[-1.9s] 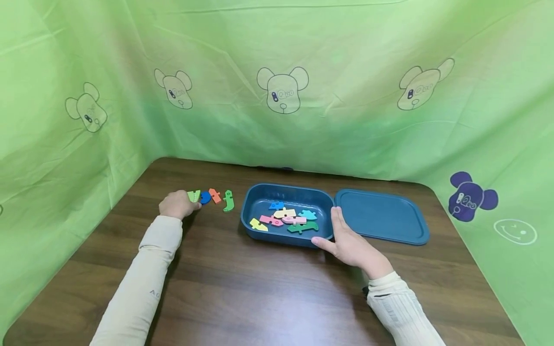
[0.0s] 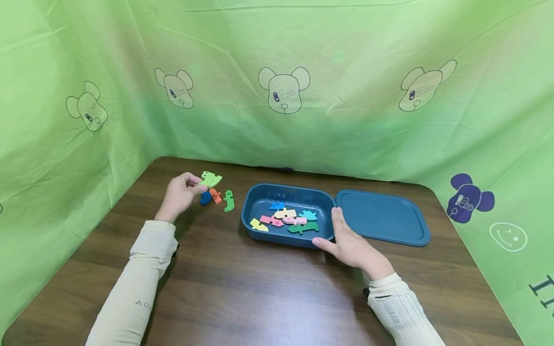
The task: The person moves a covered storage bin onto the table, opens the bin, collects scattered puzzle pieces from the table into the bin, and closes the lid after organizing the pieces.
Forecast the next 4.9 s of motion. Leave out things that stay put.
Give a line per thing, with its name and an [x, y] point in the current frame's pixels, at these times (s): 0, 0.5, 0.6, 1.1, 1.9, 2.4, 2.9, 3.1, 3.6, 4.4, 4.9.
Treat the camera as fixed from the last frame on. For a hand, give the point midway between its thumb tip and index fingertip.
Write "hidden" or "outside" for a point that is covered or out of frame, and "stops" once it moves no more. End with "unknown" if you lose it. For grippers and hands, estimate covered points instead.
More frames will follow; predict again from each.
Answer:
light green frog puzzle piece: [210, 180] [233, 182] [239, 183] [269, 194] [298, 211] [308, 232] stops
left hand: [218, 185] [240, 187] [246, 188] [274, 196] [302, 209] [298, 202] [263, 185] [249, 183] [225, 190] [220, 202] [217, 202]

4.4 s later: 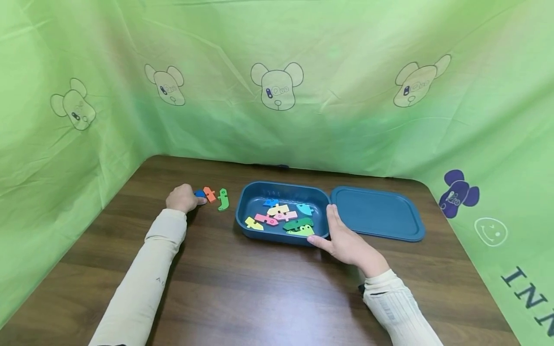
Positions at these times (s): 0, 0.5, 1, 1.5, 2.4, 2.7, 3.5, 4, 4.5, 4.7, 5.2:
dark blue puzzle piece: [200, 195] [198, 196] [201, 190] [222, 181] [255, 192] [256, 193] [254, 208] stops
left hand: [214, 201] [211, 201] [214, 192] [236, 184] [267, 196] [268, 196] [244, 183] [227, 199] [213, 203] [211, 207] [211, 198]

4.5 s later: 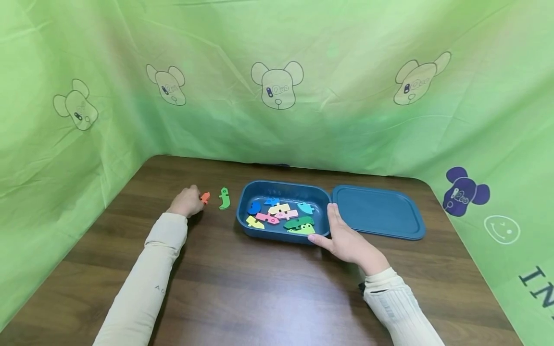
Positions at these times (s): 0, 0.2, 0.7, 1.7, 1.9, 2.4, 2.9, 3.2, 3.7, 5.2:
orange puzzle piece: [205, 197] [205, 198] [204, 194] [226, 184] [235, 185] [267, 191] [293, 198] [302, 202] [311, 207] [314, 225]
left hand: [214, 203] [213, 206] [212, 197] [234, 186] [243, 186] [275, 190] [301, 198] [311, 202] [321, 208] [252, 184]

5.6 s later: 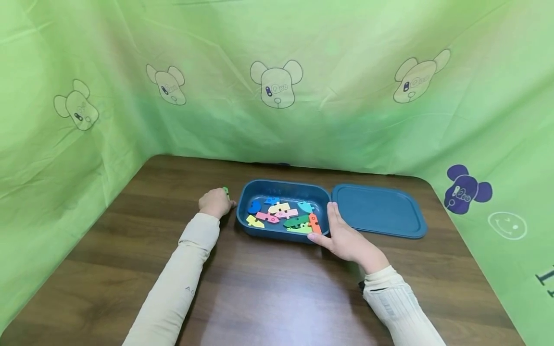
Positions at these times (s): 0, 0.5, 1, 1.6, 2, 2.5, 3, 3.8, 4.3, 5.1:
green curved puzzle piece: [226, 192] [229, 192] [236, 179] [252, 182] [258, 186] [260, 191] [261, 196] [260, 203] stops
left hand: [245, 204] [240, 202] [248, 189] [263, 191] [269, 195] [272, 204] [274, 207] [286, 207] [354, 220] [374, 225]

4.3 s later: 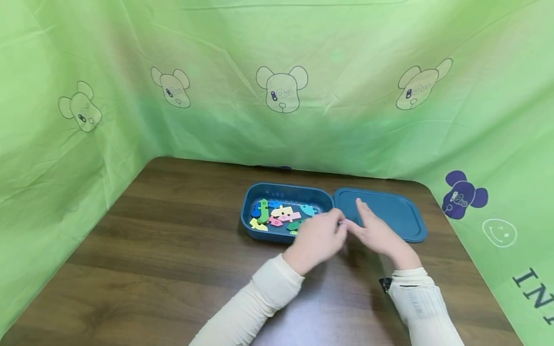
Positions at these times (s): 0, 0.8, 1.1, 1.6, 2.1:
blue bin lid: [380, 213] [376, 213] [377, 214] [387, 222] [402, 213]
left hand: [358, 224] [375, 228] [376, 225] [364, 216] [374, 206]
right hand: [365, 209] [417, 222] [423, 220] [445, 227] unknown

